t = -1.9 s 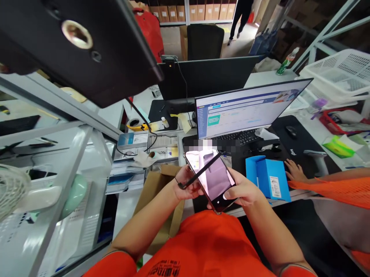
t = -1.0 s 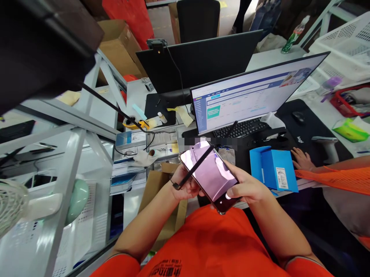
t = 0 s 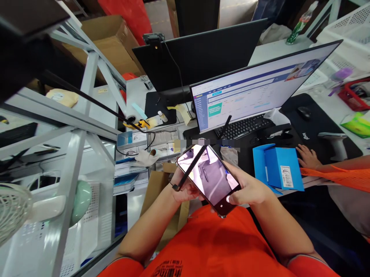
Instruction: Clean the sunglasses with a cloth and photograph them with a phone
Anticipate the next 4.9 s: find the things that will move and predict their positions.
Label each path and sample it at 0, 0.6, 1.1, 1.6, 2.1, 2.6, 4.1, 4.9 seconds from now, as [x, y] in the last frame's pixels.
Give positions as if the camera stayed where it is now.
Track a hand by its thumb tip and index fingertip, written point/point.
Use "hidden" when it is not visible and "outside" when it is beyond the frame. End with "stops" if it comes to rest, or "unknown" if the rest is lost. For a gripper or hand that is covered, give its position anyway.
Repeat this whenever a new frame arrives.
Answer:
black-framed sunglasses: [192, 165] [196, 167] [198, 168] [203, 176] [206, 182] [206, 182] [200, 150] [199, 168]
smartphone: [209, 178] [210, 178] [211, 177] [210, 177] [210, 177] [209, 178] [232, 176] [225, 205]
left hand: [194, 162]/[193, 176] [199, 164]/[196, 177] [197, 163]/[198, 174] [197, 155]/[211, 164] [201, 158]/[214, 167] [201, 158]/[215, 168] [199, 155]/[204, 160] [200, 174]/[210, 176]
right hand: [229, 203]/[205, 164] [232, 203]/[206, 166] [232, 203]/[208, 164] [230, 203]/[206, 165] [232, 203]/[206, 167] [233, 203]/[206, 169] [244, 183]/[233, 167] [231, 199]/[230, 172]

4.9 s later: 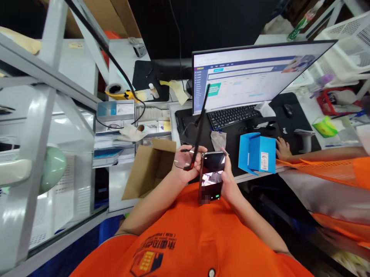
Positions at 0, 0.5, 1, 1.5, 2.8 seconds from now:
black-framed sunglasses: [192, 141] [202, 158] [204, 151] [200, 145] [206, 159]
smartphone: [212, 177] [212, 179] [213, 178] [211, 175] [219, 154]
left hand: [192, 147]/[202, 149] [200, 157]/[210, 162] [202, 153]/[210, 156] [198, 149]/[206, 151] [201, 150]/[201, 157]
right hand: [219, 170]/[219, 150] [211, 168]/[211, 164] [219, 166]/[213, 163] [205, 195]/[212, 169] [234, 177]/[219, 145]

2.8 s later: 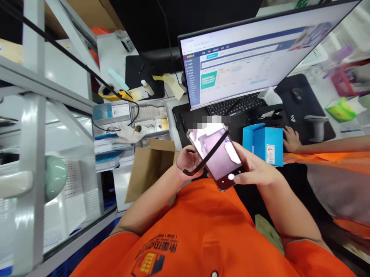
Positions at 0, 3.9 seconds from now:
right hand: [233, 182]/[216, 145] [237, 188]/[209, 148]

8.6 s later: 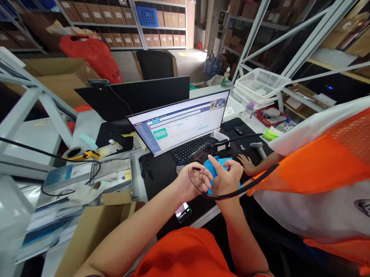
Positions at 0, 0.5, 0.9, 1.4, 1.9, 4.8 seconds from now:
black-framed sunglasses: [207, 165] [206, 165] [211, 164] [216, 167] [216, 164] [231, 149]
left hand: [204, 170]/[212, 179] [204, 170]/[211, 179] [206, 169]/[211, 174] [209, 175]/[215, 182] [207, 172]/[214, 180] unknown
right hand: [219, 171]/[209, 156] [220, 177]/[215, 156] [200, 201]/[198, 195] [196, 199]/[198, 200] [205, 226]/[206, 217] unknown

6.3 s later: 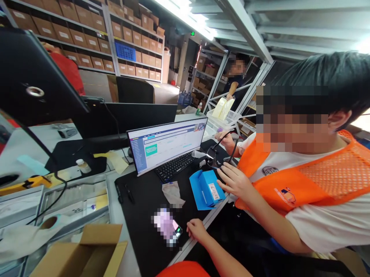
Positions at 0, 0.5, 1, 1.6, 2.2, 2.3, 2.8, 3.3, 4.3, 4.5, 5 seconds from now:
black-framed sunglasses: [217, 156] [217, 156] [217, 156] [214, 170] [199, 163] [199, 159] [202, 146] [201, 150] [186, 169] [191, 170] [205, 178]
right hand: [182, 223]/[184, 228] [204, 225]/[198, 222] [232, 139]/[235, 142] [214, 186]/[214, 184] [219, 164]/[215, 164] [221, 160]/[217, 162] [232, 135]/[229, 131] [233, 141]/[233, 136] [196, 189]/[193, 183] [213, 158]/[213, 146] [220, 151]/[219, 153]

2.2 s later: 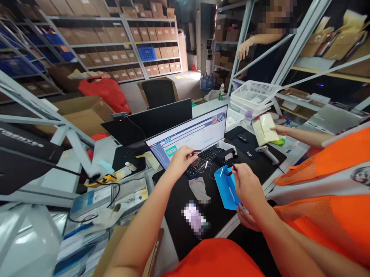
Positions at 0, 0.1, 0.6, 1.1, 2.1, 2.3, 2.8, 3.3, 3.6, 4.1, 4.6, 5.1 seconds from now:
black-framed sunglasses: [214, 166] [212, 163] [209, 154] [206, 161] [195, 179] [200, 181] [218, 189] [216, 179] [213, 177] [198, 168] [192, 163] [186, 165]
left hand: [197, 156]/[198, 155] [194, 153]/[194, 156] [188, 157]/[191, 154] [184, 157]/[187, 154] [200, 152]/[204, 156] [212, 163]/[215, 168] [194, 165]/[196, 152] [214, 193]/[205, 170] [209, 194]/[201, 169] [195, 187]/[190, 166] [188, 177]/[182, 161] [181, 180]/[173, 166]
right hand: [236, 172]/[231, 170] [237, 166]/[234, 167] [244, 141]/[238, 137] [247, 149]/[245, 145] [195, 218]/[188, 212] [222, 171]/[220, 156] [232, 159]/[233, 160] [234, 160]/[236, 161] [235, 162]/[235, 161] [233, 172]/[231, 166] [210, 216]/[215, 220] [213, 215]/[214, 218]

